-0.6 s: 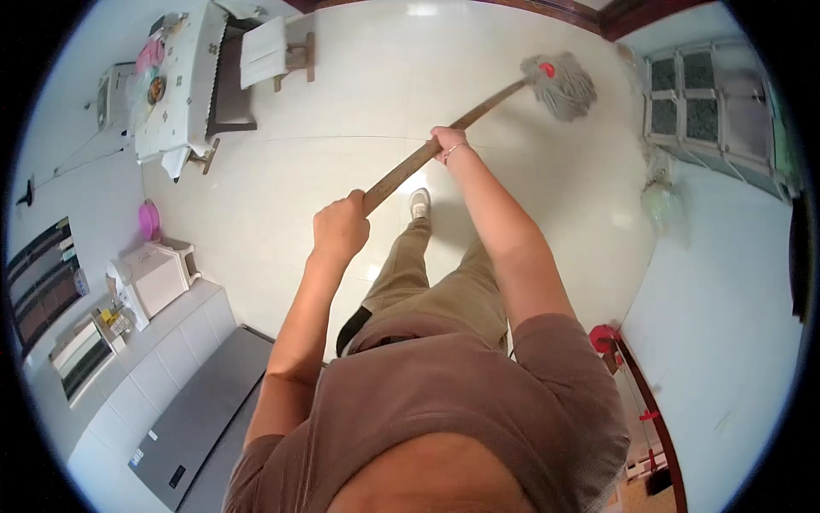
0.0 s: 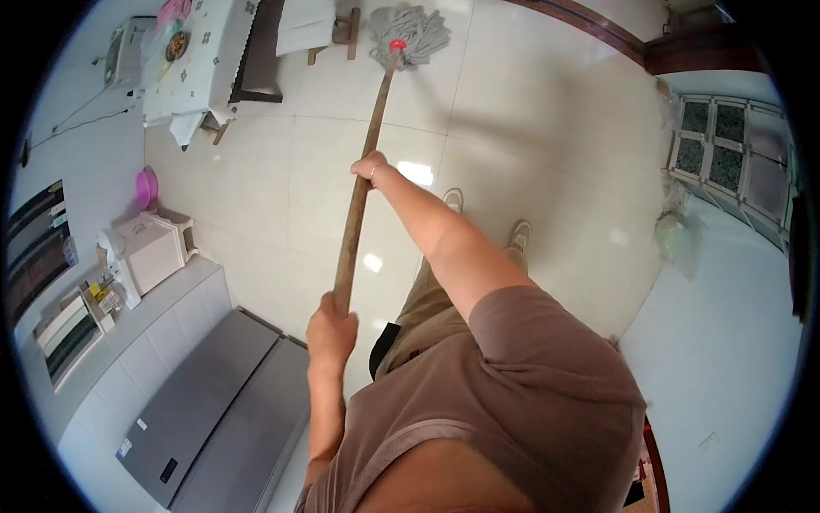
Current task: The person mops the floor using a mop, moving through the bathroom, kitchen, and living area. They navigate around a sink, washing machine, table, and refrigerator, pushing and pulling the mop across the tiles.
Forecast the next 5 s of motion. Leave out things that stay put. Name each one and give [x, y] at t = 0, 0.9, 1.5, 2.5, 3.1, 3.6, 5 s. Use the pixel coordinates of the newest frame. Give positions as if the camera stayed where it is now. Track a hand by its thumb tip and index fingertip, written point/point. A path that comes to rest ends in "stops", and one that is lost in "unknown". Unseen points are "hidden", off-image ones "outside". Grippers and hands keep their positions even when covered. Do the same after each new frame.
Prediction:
string mop with wooden handle: [374, 131] [601, 294] [576, 325] [431, 341] [539, 373] [466, 376] [575, 406]
left hand: [346, 310]/[335, 296] [503, 396]/[495, 380] [491, 378]/[491, 367] [318, 465]/[313, 453] [451, 432]/[451, 425] [388, 458]/[387, 450] [525, 444]/[524, 437]
right hand: [353, 166]/[359, 166] [543, 264]/[538, 262] [539, 288]/[538, 290] [372, 329]/[373, 328] [516, 338]/[515, 338] [440, 349]/[440, 346] [561, 380]/[562, 377]

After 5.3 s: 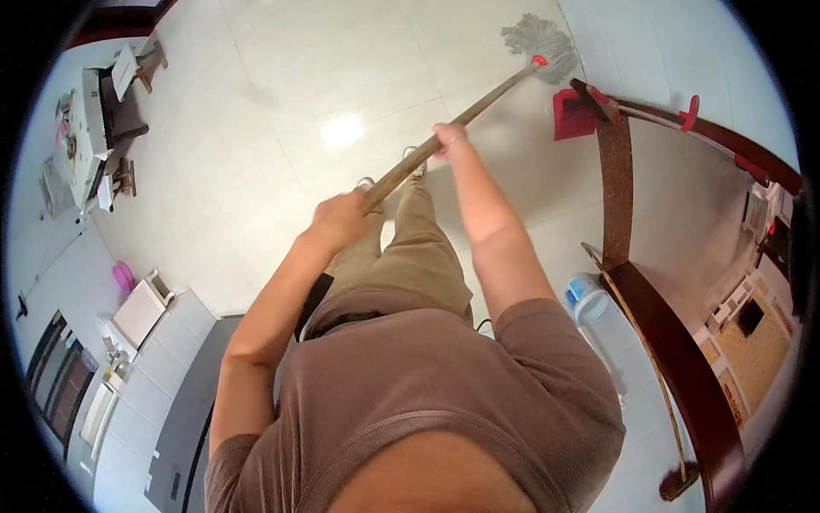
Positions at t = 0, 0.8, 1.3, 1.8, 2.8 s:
string mop with wooden handle: [466, 117] [285, 164] [409, 47] [545, 94] [494, 246]
left hand: [360, 213]/[359, 200] [230, 341]/[221, 327] [283, 172]/[280, 149] outside [579, 163]/[576, 167]
right hand: [432, 128]/[436, 130] [253, 218]/[260, 216] [363, 61]/[370, 67] [478, 57]/[472, 63] [479, 205]/[475, 198]

